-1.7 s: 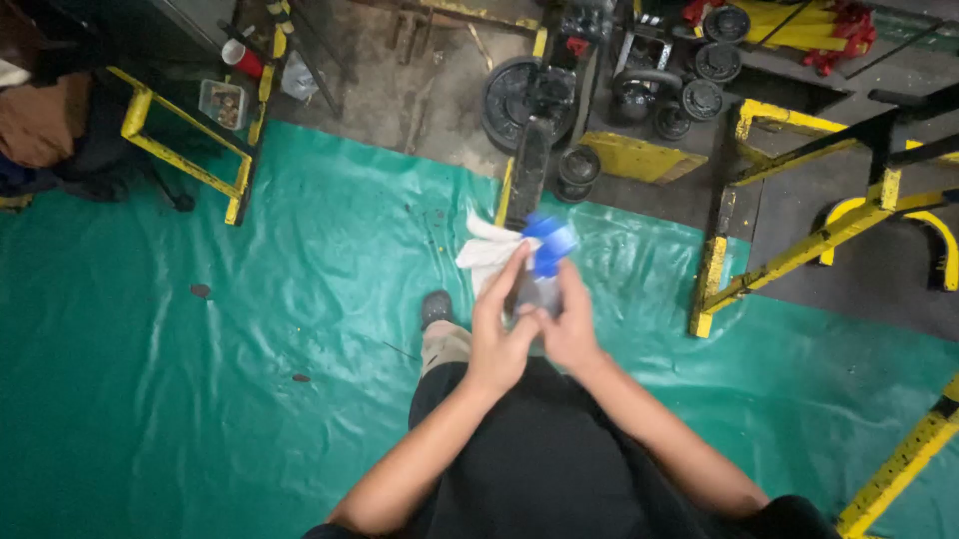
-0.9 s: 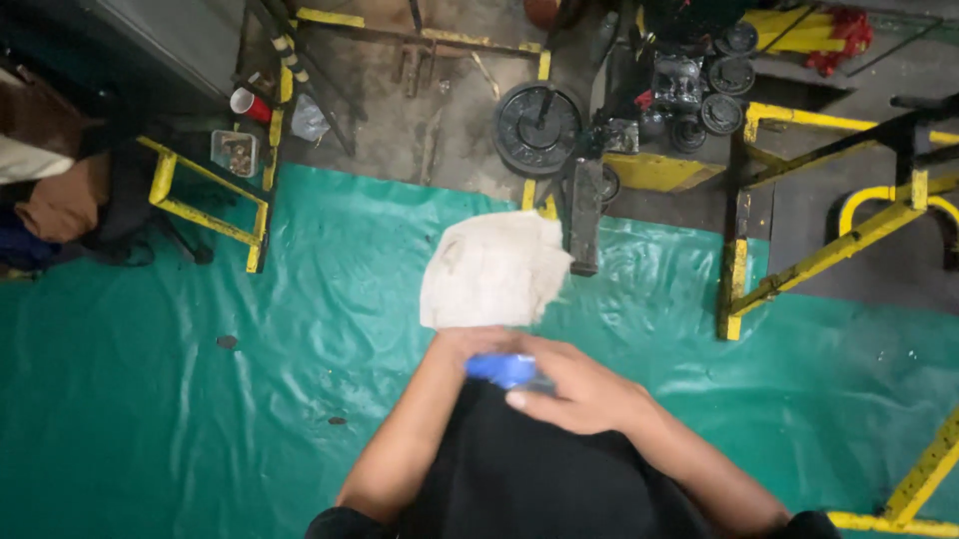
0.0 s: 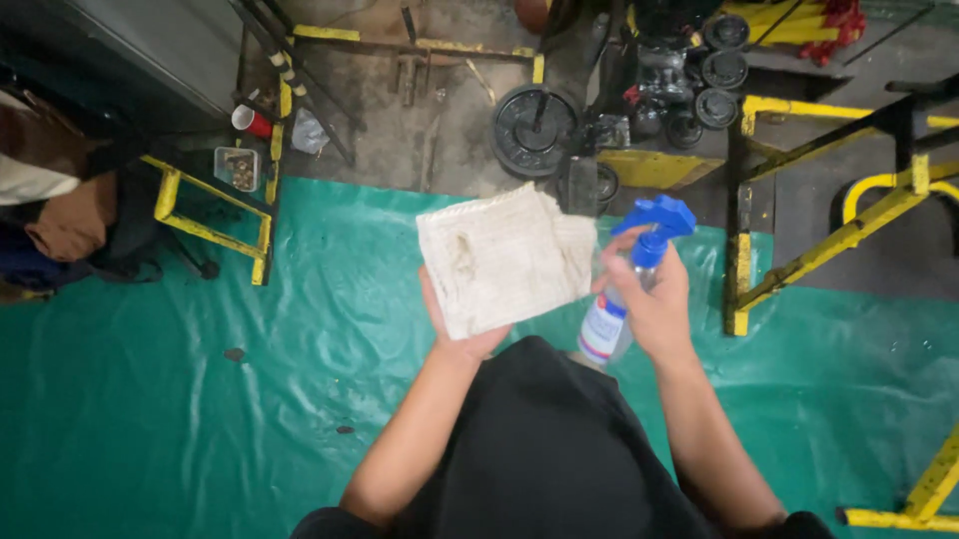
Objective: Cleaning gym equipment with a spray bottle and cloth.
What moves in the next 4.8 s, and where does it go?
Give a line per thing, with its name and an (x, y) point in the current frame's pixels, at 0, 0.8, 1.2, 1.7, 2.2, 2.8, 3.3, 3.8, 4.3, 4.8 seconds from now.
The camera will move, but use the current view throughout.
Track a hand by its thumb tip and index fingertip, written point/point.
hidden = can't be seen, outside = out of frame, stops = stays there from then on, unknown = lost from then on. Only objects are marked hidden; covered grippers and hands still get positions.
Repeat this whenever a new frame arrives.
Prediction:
clear spray bottle with blue trigger: (625, 292) (751, 349) (668, 317) (620, 276) (590, 188) (576, 182) (573, 182) (585, 179) (600, 216) (689, 331)
white cleaning cloth: (505, 260) (670, 377) (552, 325) (485, 250) (520, 178) (537, 164) (539, 197) (546, 152) (529, 173) (550, 130)
left hand: (431, 251)/(481, 215) (639, 330)/(664, 333) (514, 304)/(547, 295) (456, 231)/(488, 219) (490, 176)/(513, 164) (539, 165)/(529, 155) (536, 194)/(540, 189) (546, 144)/(557, 148) (514, 178)/(528, 173) (528, 131)/(545, 118)
right hand: (609, 262)/(620, 243) (770, 345)/(743, 288) (708, 274)/(653, 258) (591, 235)/(610, 220) (541, 154)/(563, 163) (551, 136)/(550, 158) (549, 137)/(550, 156) (557, 132)/(560, 153) (618, 155)/(595, 174) (725, 271)/(694, 282)

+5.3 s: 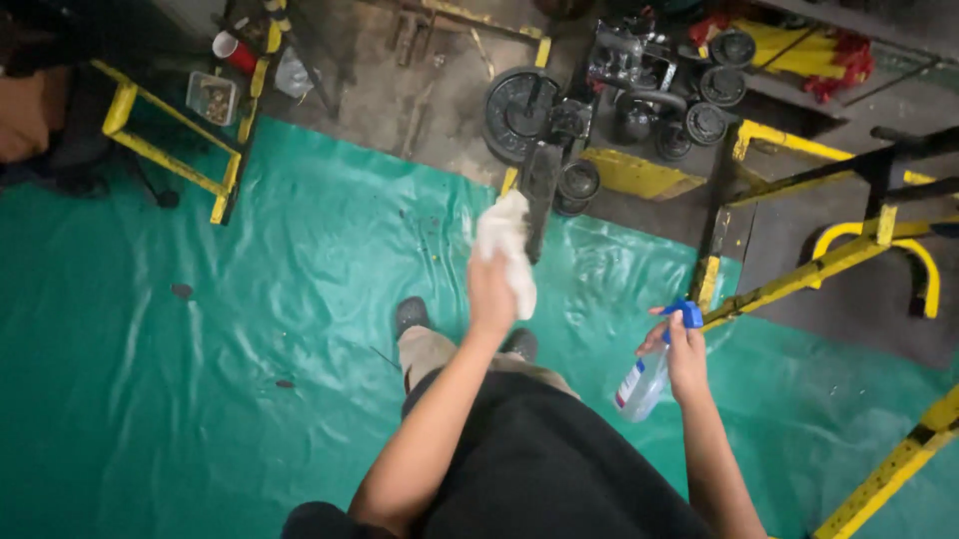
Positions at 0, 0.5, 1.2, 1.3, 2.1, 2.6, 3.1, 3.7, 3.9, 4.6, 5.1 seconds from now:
clear spray bottle with blue trigger: (653, 368) (657, 402) (656, 413) (672, 411) (774, 501) (737, 460) (701, 391) (675, 328) (649, 303) (626, 277) (626, 284)
white cleaning cloth: (506, 247) (532, 224) (571, 259) (572, 260) (609, 199) (597, 206) (635, 349) (623, 377) (627, 360) (723, 267) (633, 149)
left hand: (496, 246)/(502, 218) (562, 229)/(543, 187) (589, 267)/(551, 221) (580, 278)/(556, 235) (633, 243)/(633, 209) (592, 252)/(593, 227) (680, 339)/(650, 344) (666, 361)/(661, 328) (668, 326)/(667, 301) (647, 295)/(631, 268) (644, 295)/(627, 271)
right hand: (678, 311)/(653, 312) (674, 343)/(652, 345) (688, 357)/(662, 356) (704, 355)/(677, 354) (789, 441)/(757, 441) (748, 406)/(718, 404) (706, 348)/(684, 340) (672, 339)/(696, 277) (659, 367)/(689, 313) (764, 268)/(768, 274) (630, 165)/(628, 158)

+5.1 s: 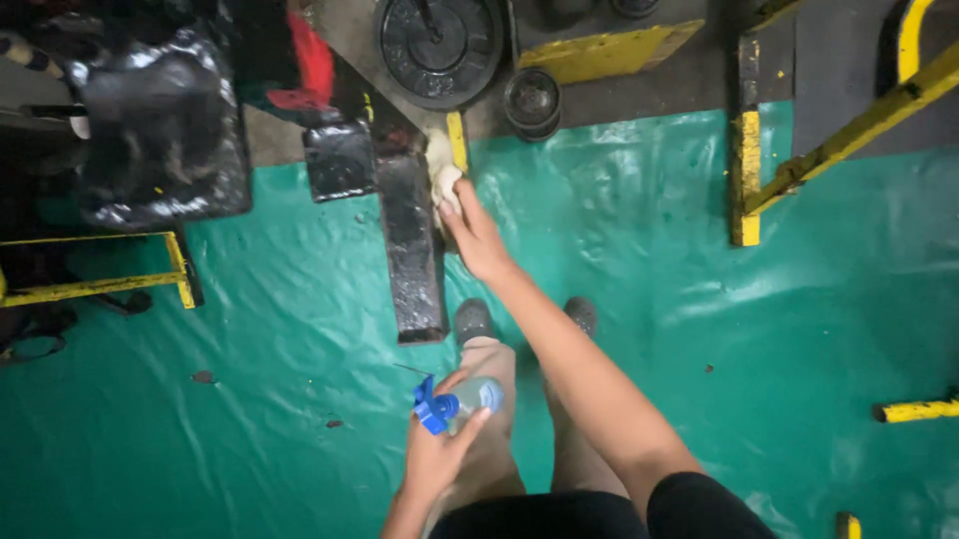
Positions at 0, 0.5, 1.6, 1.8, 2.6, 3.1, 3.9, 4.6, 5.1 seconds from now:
clear spray bottle with blue trigger: (462, 401) (438, 403) (435, 421) (439, 432) (440, 445) (441, 440) (450, 449) outside outside
white cleaning cloth: (442, 177) (486, 244) (480, 224) (449, 221) (444, 181) (459, 200) (468, 278) (453, 510) (535, 528)
left hand: (486, 411)/(466, 375) (464, 414)/(442, 376) (459, 433)/(437, 394) (467, 439)/(445, 402) (468, 453)/(452, 411) (466, 445)/(450, 406) (477, 456)/(461, 415) outside/(423, 538) unknown
right hand: (443, 207)/(447, 186) (526, 232)/(507, 208) (505, 200)/(482, 199) (454, 222)/(452, 207) (440, 190)/(447, 180) (436, 190)/(452, 165) (467, 281)/(461, 271) outside/(449, 510) (509, 535)/(535, 511)

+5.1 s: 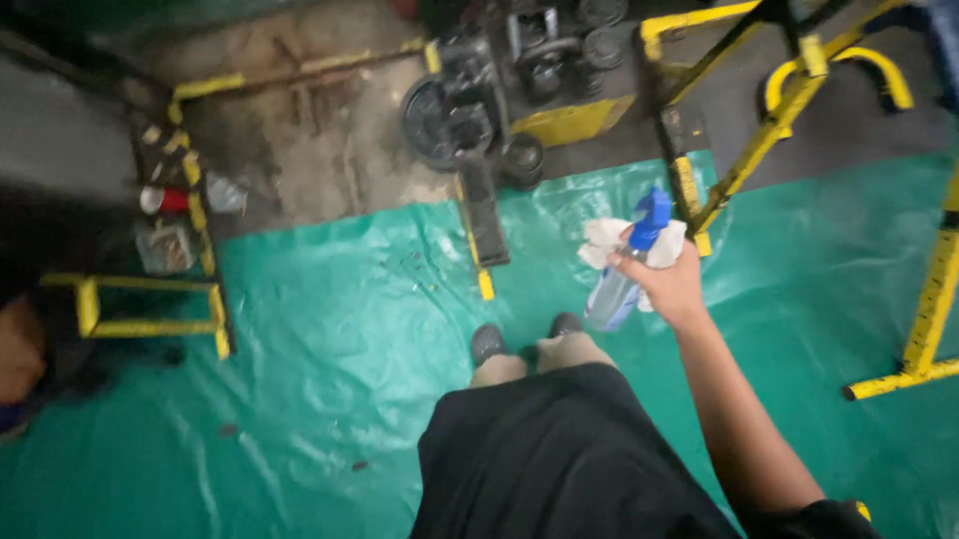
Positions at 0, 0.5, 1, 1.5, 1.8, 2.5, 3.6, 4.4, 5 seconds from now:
clear spray bottle with blue trigger: (625, 271) (616, 268) (604, 278) (435, 271) (381, 264) (418, 282) (374, 302) (382, 275) (414, 310)
white cleaning cloth: (629, 252) (615, 248) (596, 250) (489, 258) (500, 155) (468, 192) (506, 148) (445, 147) (507, 112)
right hand: (614, 263)/(627, 243) (596, 273)/(603, 247) (584, 272)/(586, 244) (488, 264)/(478, 235) (480, 157)/(494, 124) (457, 149)/(460, 149) (480, 172)/(509, 139) (436, 149)/(466, 111) (498, 150)/(525, 81)

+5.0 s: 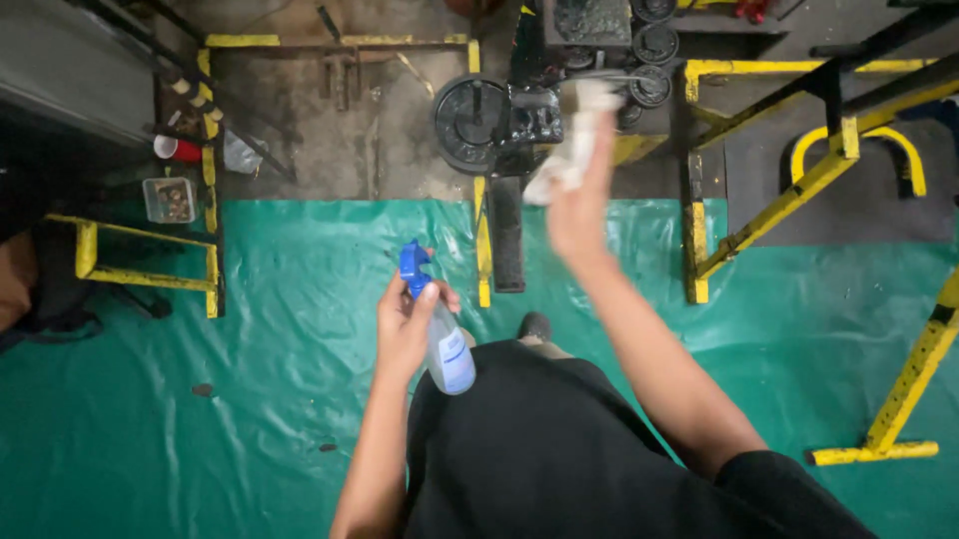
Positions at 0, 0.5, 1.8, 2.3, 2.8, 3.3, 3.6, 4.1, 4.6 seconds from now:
clear spray bottle with blue trigger: (439, 325) (437, 322) (404, 288) (432, 296) (422, 296) (389, 273) (387, 274) (414, 280) (437, 293)
white cleaning cloth: (571, 142) (495, 191) (533, 214) (487, 111) (514, 124) (502, 120) (497, 137) (520, 140) (537, 151)
left hand: (436, 284)/(431, 252) (441, 283)/(436, 248) (413, 251)/(415, 218) (439, 258)/(436, 224) (424, 259)/(420, 225) (403, 239)/(407, 205) (404, 241)/(411, 208) (430, 247)/(434, 215) (437, 253)/(432, 222)
right hand: (553, 178)/(597, 115) (502, 165)/(522, 149) (556, 180)/(549, 176) (489, 145)/(508, 108) (496, 146)/(539, 115) (504, 93)/(551, 79) (491, 88)/(520, 60) (495, 93)/(514, 59) (598, 106)/(557, 87)

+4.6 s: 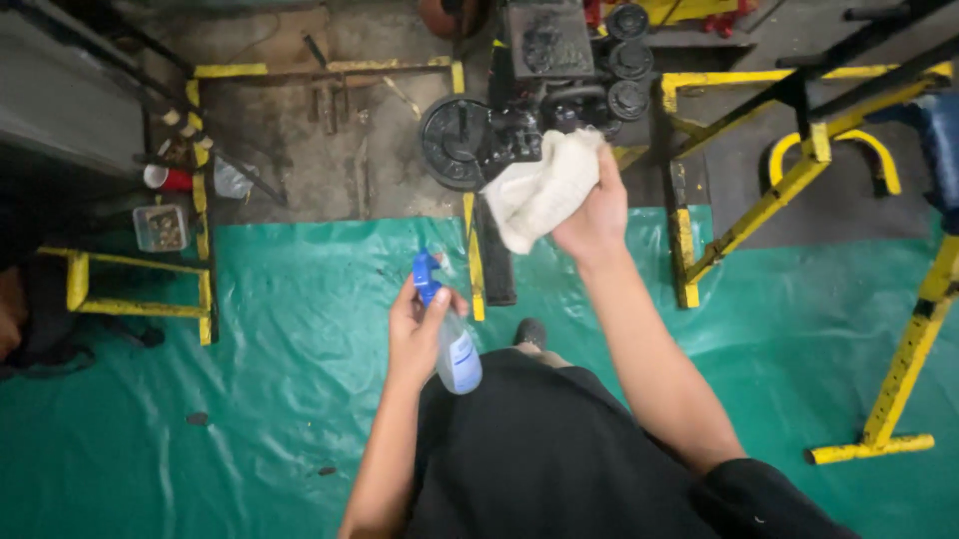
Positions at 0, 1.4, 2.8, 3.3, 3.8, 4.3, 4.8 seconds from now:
clear spray bottle with blue trigger: (450, 329) (413, 251) (426, 217) (387, 250) (364, 302) (437, 302) (417, 331)
white cleaning cloth: (542, 187) (532, 269) (485, 149) (516, 133) (510, 134) (516, 129) (559, 180)
left hand: (449, 290)/(442, 259) (467, 256)/(471, 225) (452, 166)/(439, 149) (418, 207)/(409, 190) (393, 260)/(386, 244) (462, 259)/(455, 243) (433, 283)/(422, 267)
right hand: (599, 144)/(559, 128) (544, 276)/(562, 223) (475, 128)/(525, 81) (545, 126)/(558, 99) (499, 141)/(536, 115) (522, 180)/(514, 130) (562, 207)/(562, 179)

